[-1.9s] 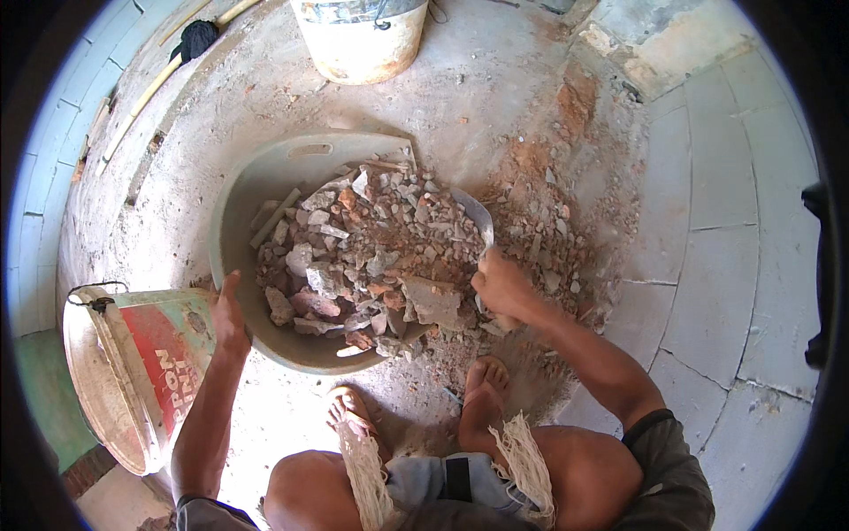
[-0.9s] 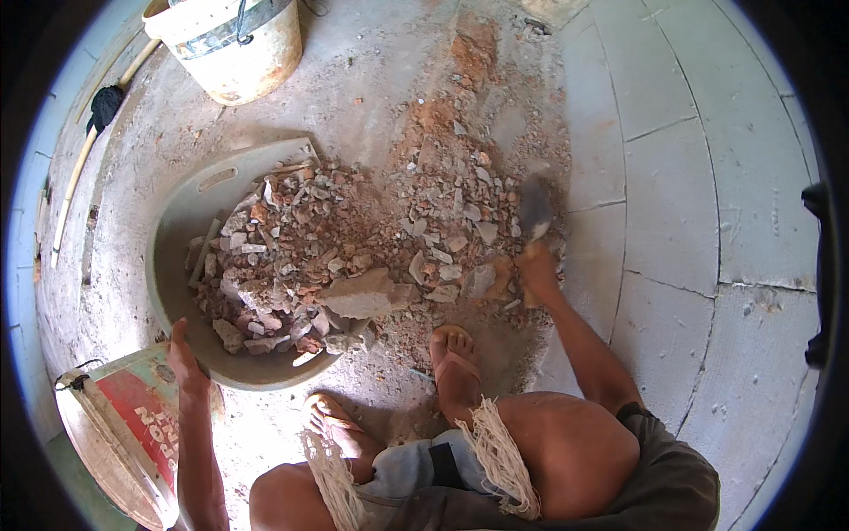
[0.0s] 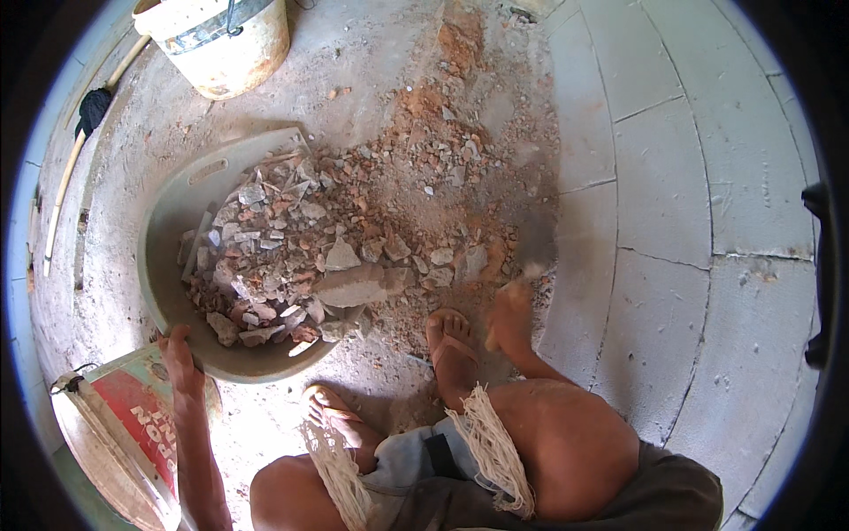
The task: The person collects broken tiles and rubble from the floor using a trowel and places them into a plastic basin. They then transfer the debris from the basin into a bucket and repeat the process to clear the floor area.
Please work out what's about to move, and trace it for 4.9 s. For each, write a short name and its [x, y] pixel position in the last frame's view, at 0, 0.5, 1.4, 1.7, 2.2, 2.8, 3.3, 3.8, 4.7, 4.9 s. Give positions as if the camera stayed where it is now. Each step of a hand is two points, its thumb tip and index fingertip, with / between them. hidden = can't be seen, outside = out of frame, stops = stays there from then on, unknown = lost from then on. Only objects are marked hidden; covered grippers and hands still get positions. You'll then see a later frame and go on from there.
metal trowel with wooden handle: [533, 259] [407, 253] [549, 274] [550, 268] [548, 297] [505, 253] [526, 197] [492, 182] [444, 134] [392, 188]
right hand: [485, 299]/[495, 286] [418, 318]/[428, 299] [520, 306]/[534, 304] [520, 293]/[525, 292] [510, 327]/[520, 324] [471, 280]/[479, 279] [497, 236]/[501, 234] [488, 219]/[494, 212] [446, 178]/[451, 165] [419, 237]/[420, 219]

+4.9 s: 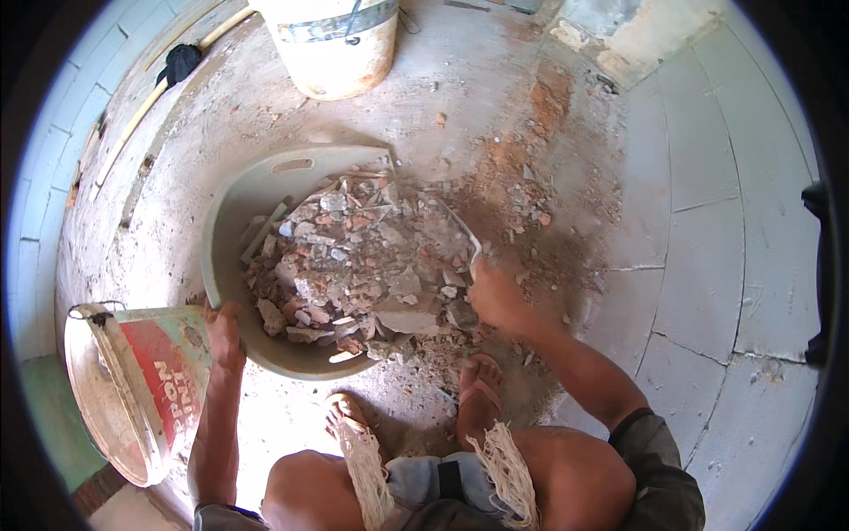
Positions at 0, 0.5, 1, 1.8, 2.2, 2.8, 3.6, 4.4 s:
grey plastic scoop basin: [305, 262] [301, 276] [294, 310] [293, 313] [290, 312] [290, 317] [299, 310] [317, 319]
metal trowel with wooden handle: [466, 232] [463, 213] [439, 222] [471, 285] [325, 299] [472, 281] [569, 288] [569, 288]
left hand: [232, 309]/[233, 295] [242, 334]/[231, 308] [263, 390]/[245, 367] [268, 390]/[251, 365] [266, 389]/[251, 364] [245, 363]/[237, 350] [244, 215]/[232, 198] [245, 235]/[239, 266]
right hand: [478, 283]/[483, 266] [468, 275]/[474, 255] [455, 265]/[457, 246] [450, 358]/[462, 336] [358, 373]/[363, 347] [454, 345]/[468, 325] [488, 363]/[486, 348] [392, 395]/[399, 379]

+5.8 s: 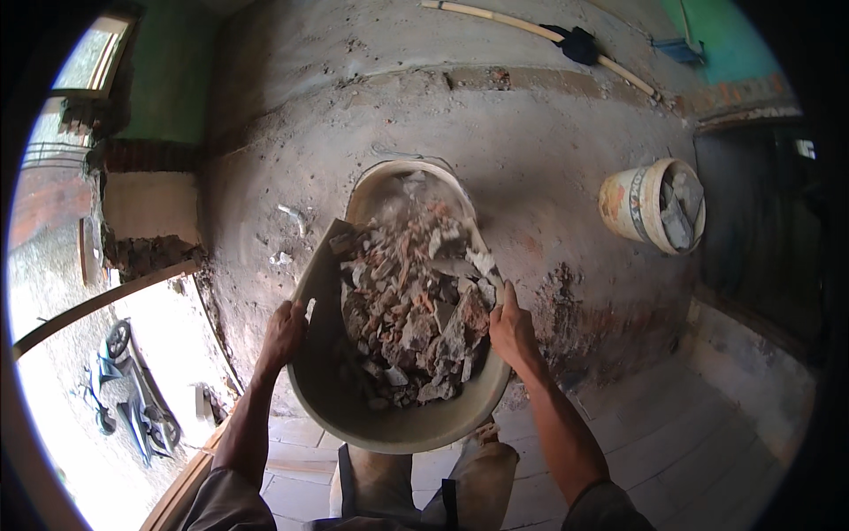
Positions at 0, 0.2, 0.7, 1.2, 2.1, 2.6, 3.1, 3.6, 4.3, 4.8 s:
grey plastic scoop basin: [398, 339] [396, 333] [398, 331] [372, 370] [478, 355] [428, 298] [409, 272] [434, 279] [429, 287] [430, 292]
metal trowel with wooden handle: [558, 386] [558, 386] [558, 386] [558, 386] [558, 386] [563, 385] [595, 389] [577, 359] [583, 344] [621, 273]
left hand: [300, 301]/[302, 320] [310, 288]/[309, 305] [288, 282]/[307, 286] [236, 337]/[257, 344] [436, 384]/[420, 345] [383, 304]/[384, 276] [347, 261]/[347, 247] [375, 265]/[377, 251] [365, 290]/[363, 270] [374, 296]/[376, 280]
right hand: [496, 312]/[512, 284] [495, 298]/[510, 273] [504, 292]/[503, 294] [472, 341]/[466, 336] [468, 412]/[476, 404] [539, 389]/[545, 398] [570, 386]/[578, 392] [551, 369]/[561, 368] [564, 363]/[574, 359] [606, 296]/[615, 292]

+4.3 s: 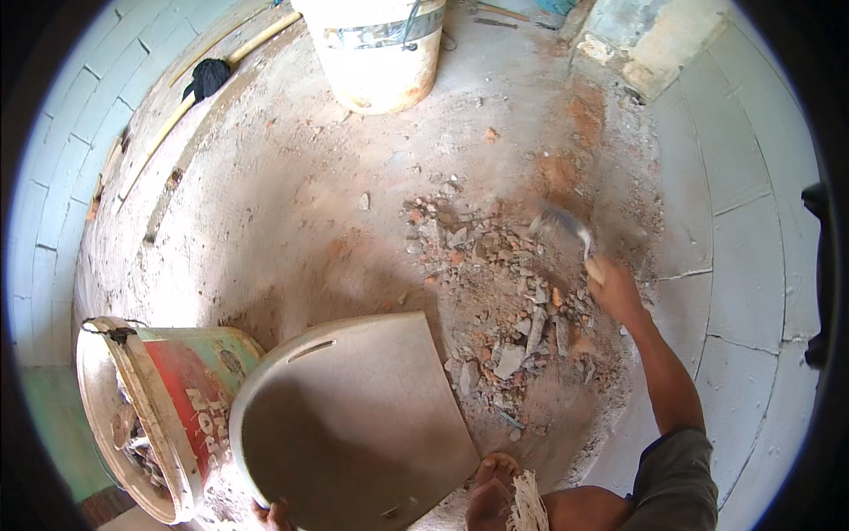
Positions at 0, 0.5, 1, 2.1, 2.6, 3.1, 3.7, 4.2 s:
grey plastic scoop basin: [352, 422] [354, 427] [351, 433] [338, 456] [350, 454] [353, 455] [361, 463] [355, 443]
metal trowel with wooden handle: [573, 228] [487, 123] [446, 197] [503, 265] [510, 266] [582, 283] [587, 350] [657, 301]
left hand: [278, 502]/[258, 482] [286, 501]/[273, 482] [291, 517]/[280, 498] [278, 530]/[262, 501] [281, 519]/[281, 518] [291, 530]/[290, 530] [296, 515]/[300, 505] [281, 500]/[278, 494]
right hand: [590, 277]/[591, 257] [512, 158]/[512, 141] [483, 204]/[465, 195] [552, 294]/[544, 280] [542, 305]/[540, 298] [586, 344]/[591, 323] [581, 395]/[595, 380] [643, 336]/[654, 330]

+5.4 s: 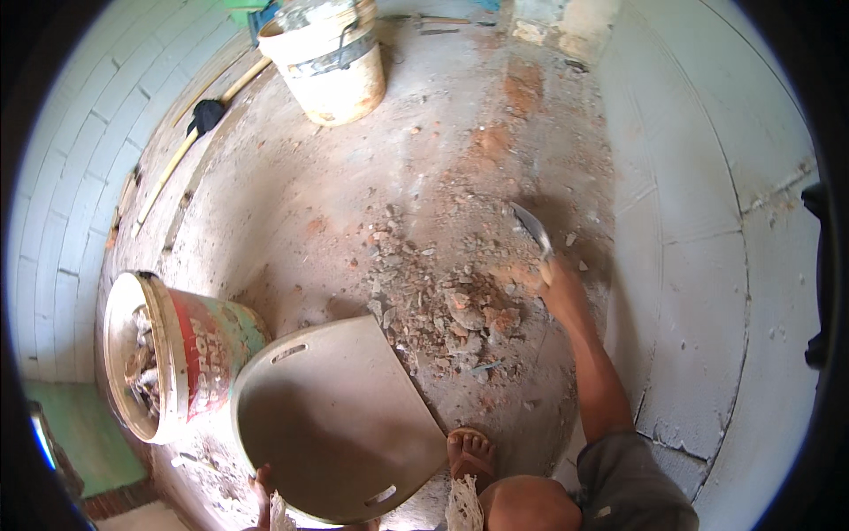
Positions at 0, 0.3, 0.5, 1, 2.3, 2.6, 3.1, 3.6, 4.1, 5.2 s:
grey plastic scoop basin: [338, 418] [339, 422] [340, 423] [341, 421] [331, 435] [330, 436] [333, 432] [341, 433] stops
metal trowel with wooden handle: [535, 231] [470, 187] [396, 173] [419, 259] [439, 203] [457, 288] [480, 239] [491, 167] [467, 156] [433, 207]
left hand: [265, 469]/[264, 467] [264, 472]/[265, 471] [268, 474]/[262, 471] [275, 468]/[269, 463] [277, 491]/[265, 474] [281, 504]/[267, 486] [274, 494]/[264, 478] [282, 492]/[268, 479] [280, 496]/[267, 487] [282, 498]/[269, 488]
right hand: [540, 281]/[546, 265] [489, 237]/[492, 219] [434, 199]/[430, 185] [466, 241]/[450, 244] [476, 231]/[470, 222] [503, 302]/[494, 293] [521, 279]/[520, 261] [512, 204]/[517, 192] [492, 185]/[494, 176] [467, 245]/[467, 236]

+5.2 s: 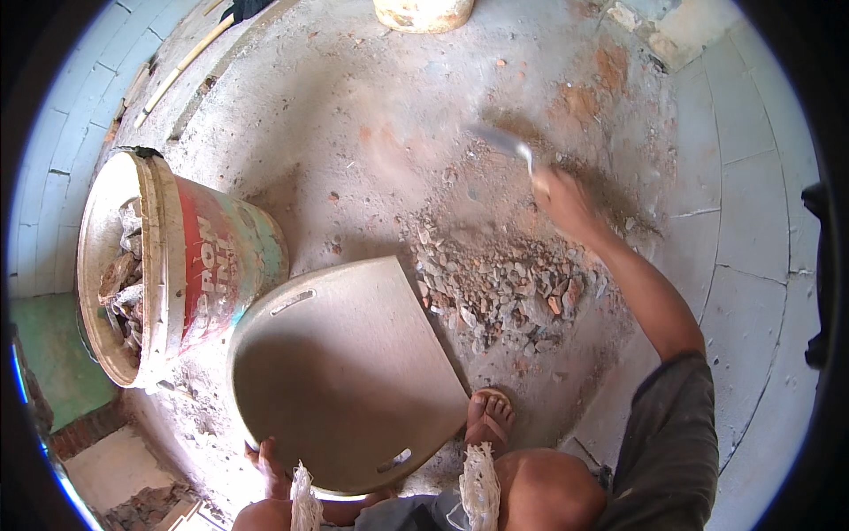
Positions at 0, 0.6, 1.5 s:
metal trowel with wooden handle: [511, 146] [496, 243] [470, 269]
left hand: [270, 441]/[255, 428] [281, 468]/[266, 450] [282, 474]/[267, 454]
right hand: [537, 196]/[538, 187] [537, 251]/[527, 241] [514, 238]/[501, 240]

